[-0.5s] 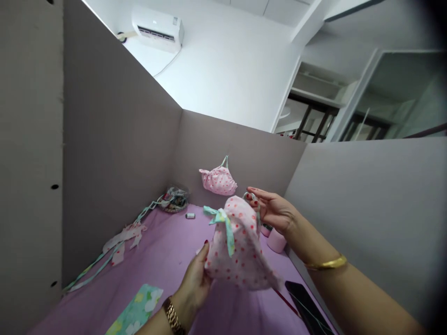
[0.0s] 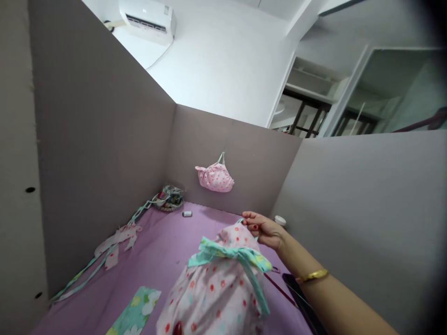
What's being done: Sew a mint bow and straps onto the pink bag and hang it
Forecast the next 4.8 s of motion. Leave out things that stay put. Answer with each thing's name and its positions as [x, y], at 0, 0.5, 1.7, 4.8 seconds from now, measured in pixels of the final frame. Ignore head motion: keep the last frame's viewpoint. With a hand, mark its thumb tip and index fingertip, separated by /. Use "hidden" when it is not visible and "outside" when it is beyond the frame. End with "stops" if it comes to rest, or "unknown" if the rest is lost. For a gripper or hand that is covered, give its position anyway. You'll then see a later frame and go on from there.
pink dotted fabric bag with mint bow: [218, 284] outside outside outside
right hand: [245, 222]/[244, 215] [240, 259]/[241, 263] [260, 308]/[256, 307] [326, 294]/[319, 293]

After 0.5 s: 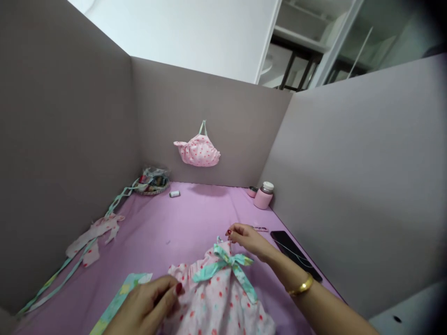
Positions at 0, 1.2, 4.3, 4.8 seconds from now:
pink dotted fabric bag with mint bow: [220, 296] [205, 311] [207, 299] [207, 299]
left hand: [182, 290]/[179, 314] [247, 275]/[250, 265] unknown
right hand: [229, 232]/[229, 236] [249, 278]/[245, 277] [309, 245]/[303, 244] [304, 255]/[304, 257]

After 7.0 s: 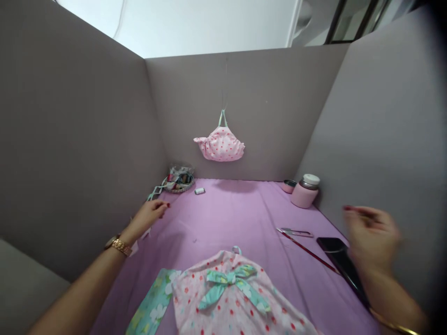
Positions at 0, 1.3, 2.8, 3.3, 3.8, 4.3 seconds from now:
needle with white thread: [258, 207] [240, 201] [255, 239] [251, 239] [250, 243] [253, 249]
left hand: [170, 204]/[172, 208] [202, 203]/[201, 207] [222, 239]/[217, 229] [222, 241]/[219, 241] [248, 242]/[246, 240] [258, 249]/[255, 251]
right hand: [347, 207]/[348, 209] [279, 197]/[281, 204] [265, 237]/[260, 239] [261, 240]/[257, 241] [252, 242]/[255, 245] [250, 246]/[252, 249]

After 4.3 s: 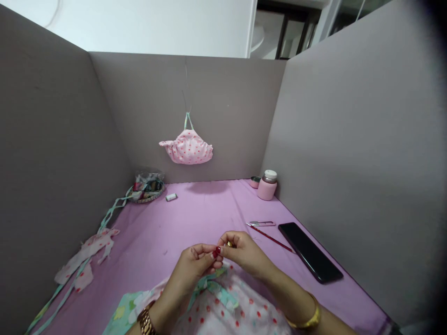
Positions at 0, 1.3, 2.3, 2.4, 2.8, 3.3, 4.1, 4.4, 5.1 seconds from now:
pink dotted fabric bag with mint bow: [222, 307] [222, 307] [222, 307] [222, 307] [222, 307] [222, 307] [222, 307] [222, 307] [202, 309]
needle with white thread: [219, 250] [206, 258] [209, 254] [209, 254] [210, 258] [209, 258] [210, 260] [216, 259] [218, 262]
left hand: [222, 250]/[221, 252] [204, 244]/[201, 237] [212, 252]/[199, 233] [211, 254]/[200, 234] [212, 261]/[207, 242] [207, 252]/[197, 236] [206, 253]/[196, 237] [207, 256]/[197, 239] [204, 269]/[209, 262]
right hand: [215, 248]/[218, 251] [210, 264]/[210, 275] [207, 255]/[204, 252] [206, 256]/[203, 256] [207, 258]/[208, 265] [203, 273]/[199, 275] [207, 267]/[204, 265] [203, 267]/[202, 277] [206, 274]/[211, 283]

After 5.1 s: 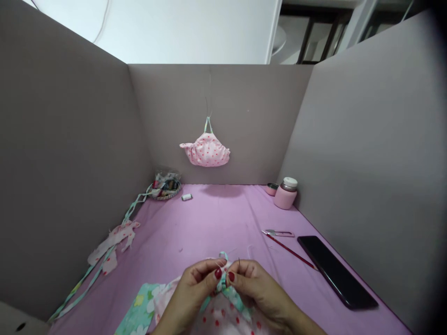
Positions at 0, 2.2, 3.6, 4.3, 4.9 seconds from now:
pink dotted fabric bag with mint bow: [219, 310] [225, 311] [222, 315] [221, 319] [227, 316]
needle with white thread: [238, 264] [238, 263] [243, 255] [241, 250] [255, 243]
left hand: [224, 268]/[228, 263] [212, 292]/[228, 287] [220, 275]/[226, 276] [220, 271]/[204, 276] [205, 261]/[208, 250]
right hand: [227, 274]/[230, 285] [227, 271]/[230, 281] [222, 279]/[228, 292] [227, 270]/[237, 281] [261, 244]/[259, 241]

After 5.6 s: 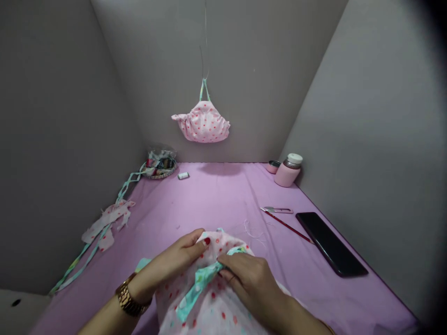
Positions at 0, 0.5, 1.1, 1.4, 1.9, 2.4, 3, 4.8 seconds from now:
pink dotted fabric bag with mint bow: [213, 288] [225, 293] [227, 301] [220, 296] [223, 306] [224, 311] [224, 312] [226, 316]
needle with white thread: [248, 233] [247, 238] [247, 243] [247, 247] [248, 252] [251, 262] [256, 262] [252, 257]
left hand: [211, 242]/[208, 249] [222, 283]/[212, 276] [210, 313]/[213, 302] outside/[209, 331] outside outside outside outside
right hand: [227, 271]/[217, 266] [243, 294]/[228, 285] [258, 282]/[255, 296] [248, 333]/outside outside outside outside outside

